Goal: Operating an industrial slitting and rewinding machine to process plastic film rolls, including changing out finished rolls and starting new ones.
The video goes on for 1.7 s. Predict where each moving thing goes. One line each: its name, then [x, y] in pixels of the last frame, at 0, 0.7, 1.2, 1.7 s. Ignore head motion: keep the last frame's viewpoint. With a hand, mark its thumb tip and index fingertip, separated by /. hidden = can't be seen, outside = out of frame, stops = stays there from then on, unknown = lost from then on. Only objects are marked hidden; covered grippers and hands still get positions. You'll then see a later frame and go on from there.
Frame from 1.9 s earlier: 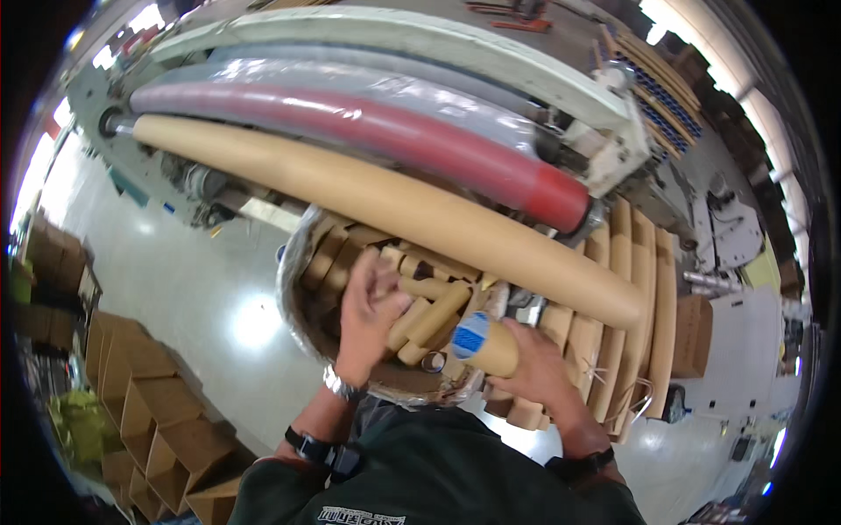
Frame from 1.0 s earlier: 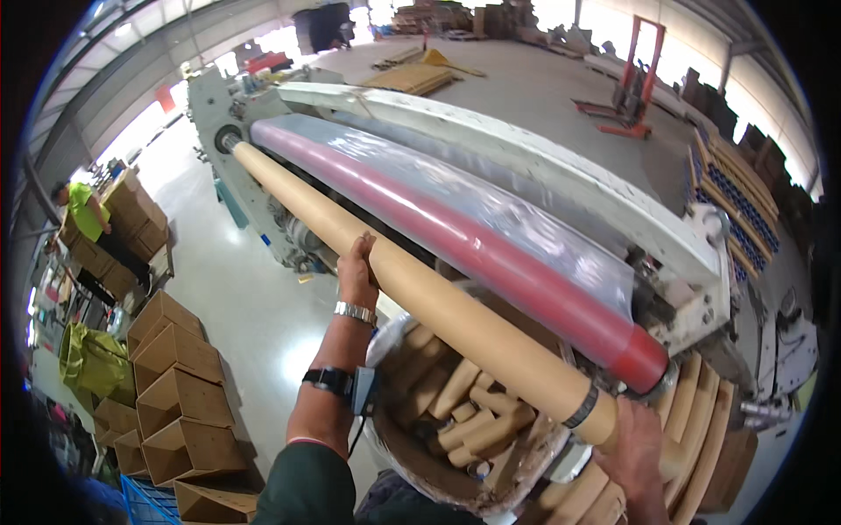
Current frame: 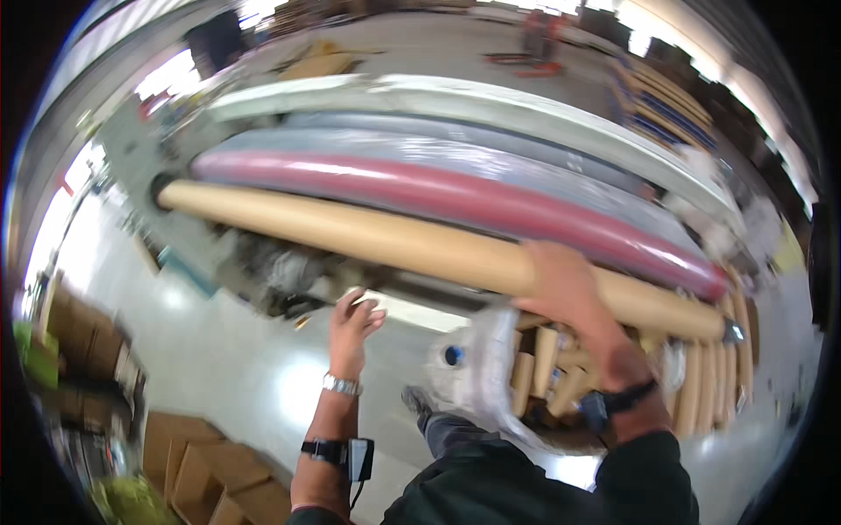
long cardboard core tube: [440, 249] [264, 219] [228, 211] [228, 211]
left hand: [366, 304]/[362, 293] [161, 259]/[153, 264] [131, 236]/[125, 231] [125, 240]/[122, 233]
right hand: [522, 299]/[529, 243] [289, 249]/[289, 201] [224, 199]/[233, 171] [247, 180]/[256, 156]

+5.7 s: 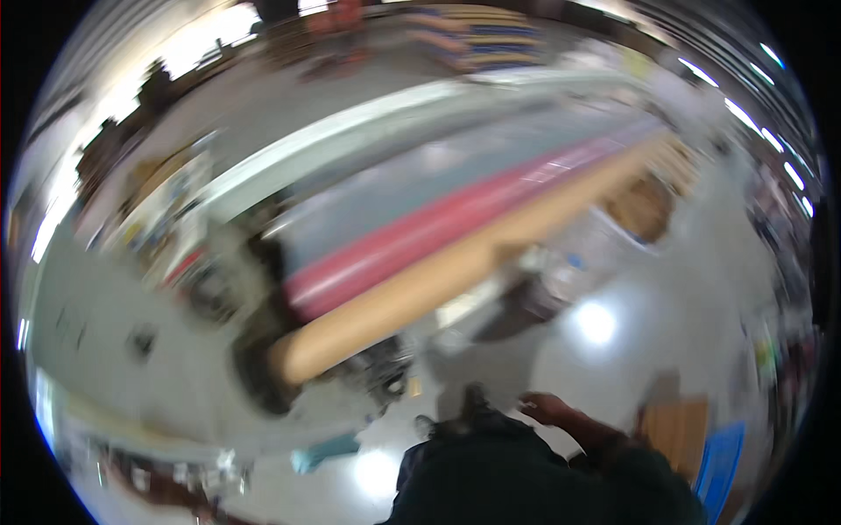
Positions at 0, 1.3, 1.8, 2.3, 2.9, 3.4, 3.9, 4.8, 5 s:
left hand: [136, 455]/[110, 452] [158, 426]/[116, 433] unknown
right hand: [522, 408]/[525, 398] [552, 457]/[552, 449] [541, 413]/[537, 410] [531, 443]/[531, 444] [542, 473]/[539, 475] [571, 486]/[566, 485] [535, 519]/[537, 514] [569, 477]/[565, 477] [578, 460]/[574, 460]

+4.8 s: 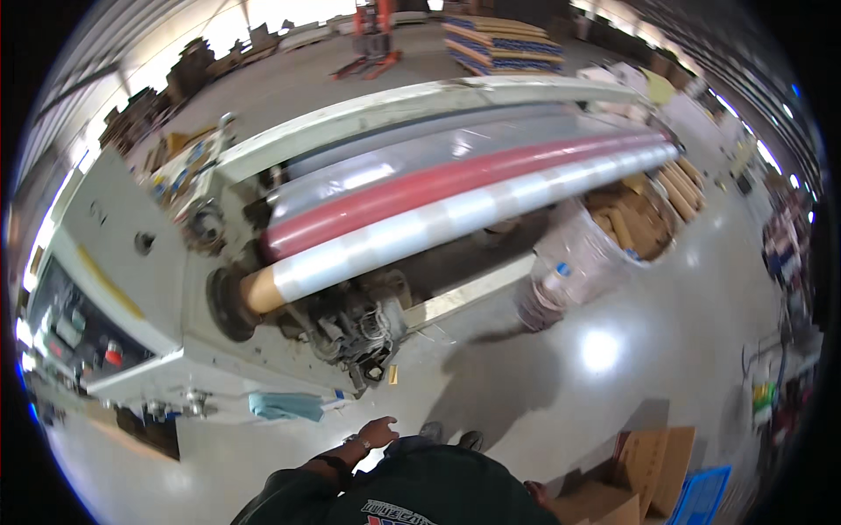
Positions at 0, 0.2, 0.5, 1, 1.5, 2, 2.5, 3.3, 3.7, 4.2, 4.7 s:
left hand: [396, 436]/[393, 422] [398, 426]/[393, 413] [281, 436]/[261, 429] [123, 374]/[98, 375] [115, 359]/[97, 358] [99, 352]/[95, 354] stops
right hand: [526, 480]/[523, 481] [538, 463]/[534, 463] [530, 430]/[527, 430] [469, 429]/[469, 428] [452, 445]/[453, 444] [442, 483]/[444, 486] [435, 476]/[436, 478] [437, 467]/[437, 468] [436, 462]/[435, 465] stops

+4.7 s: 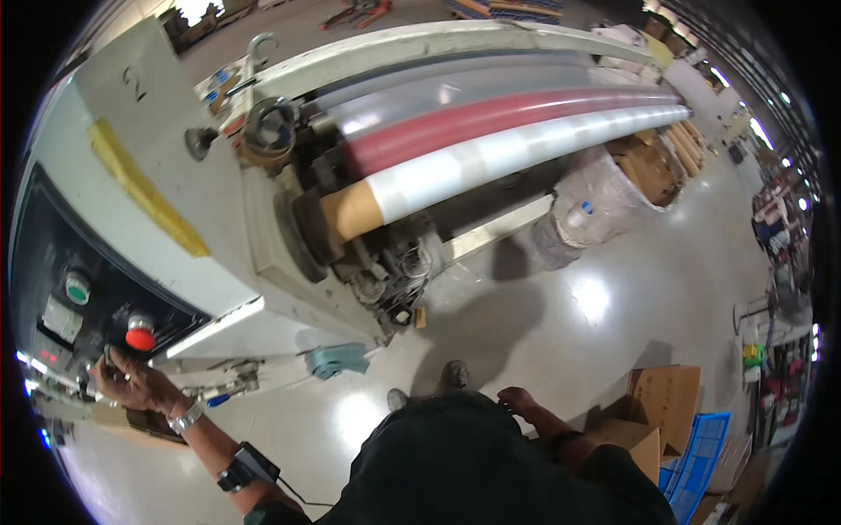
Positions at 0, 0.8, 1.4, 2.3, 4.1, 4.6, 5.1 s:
left hand: [111, 348]/[105, 352] [116, 349]/[105, 354] [115, 350]/[104, 357] [115, 350]/[105, 356] [314, 404]/[312, 401] [348, 446]/[345, 448] [262, 449]/[263, 448]
right hand: [499, 394]/[496, 396] [502, 395]/[499, 397] [504, 391]/[501, 393] [500, 398]/[499, 400] [522, 368]/[519, 370] [507, 375]/[506, 375] [433, 410]/[434, 407]

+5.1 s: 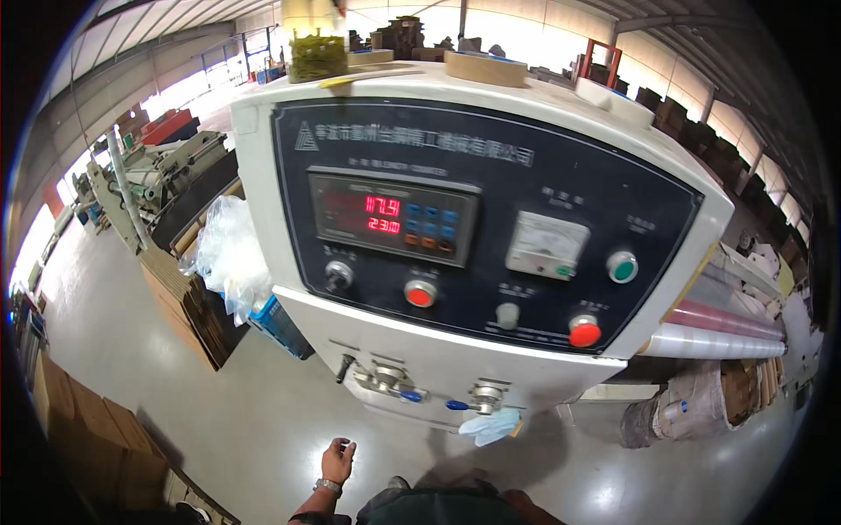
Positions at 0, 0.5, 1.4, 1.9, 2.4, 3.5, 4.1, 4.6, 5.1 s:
left hand: [354, 446]/[349, 445] [279, 402]/[276, 403] [321, 263]/[322, 262] [378, 246]/[379, 249] [389, 232]/[390, 236] [371, 280]/[376, 282] [371, 361]/[375, 364] [332, 378]/[335, 377] [359, 437]/[356, 433]
right hand: [502, 500]/[501, 499] [457, 462]/[457, 460] [379, 384]/[381, 388] [379, 351]/[380, 357] [337, 342]/[338, 351] [305, 384]/[313, 390] [272, 405]/[277, 416] [277, 486]/[283, 492] outside

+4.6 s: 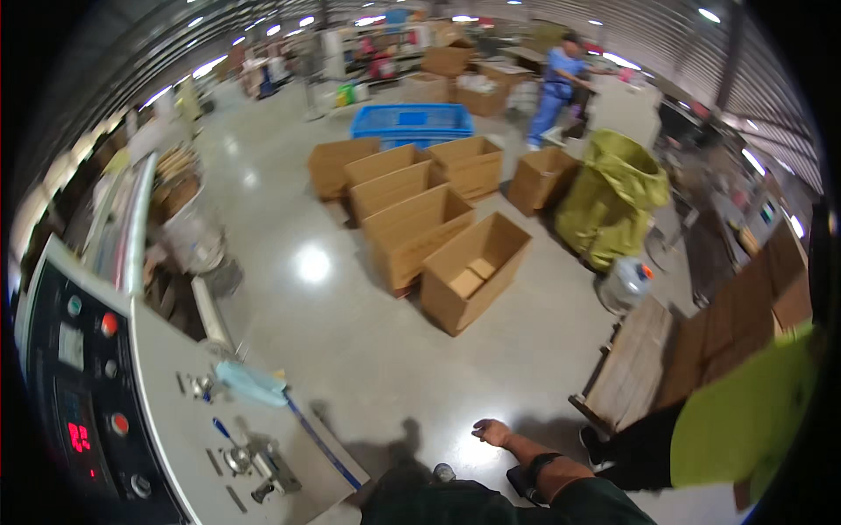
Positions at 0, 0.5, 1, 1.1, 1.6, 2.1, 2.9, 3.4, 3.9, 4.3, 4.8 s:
blue-handled valve lever: [227, 401] [227, 401] [227, 401] [227, 401] [227, 401] [220, 393] [241, 424] [247, 435] [252, 442] [248, 437] [247, 435]
left hand: [360, 511]/[359, 510] [359, 447]/[363, 453] [334, 411]/[338, 417] [328, 402]/[332, 408] [306, 429]/[310, 431] [211, 351]/[198, 354] [224, 416]/[217, 422] [234, 427]/[240, 431] stops
right hand: [472, 437]/[473, 429] [494, 375]/[494, 376] [409, 281]/[409, 283] [384, 269]/[385, 272] [302, 296]/[299, 298] [237, 318]/[231, 328] [237, 395]/[227, 407] [234, 412]/[236, 415] stops

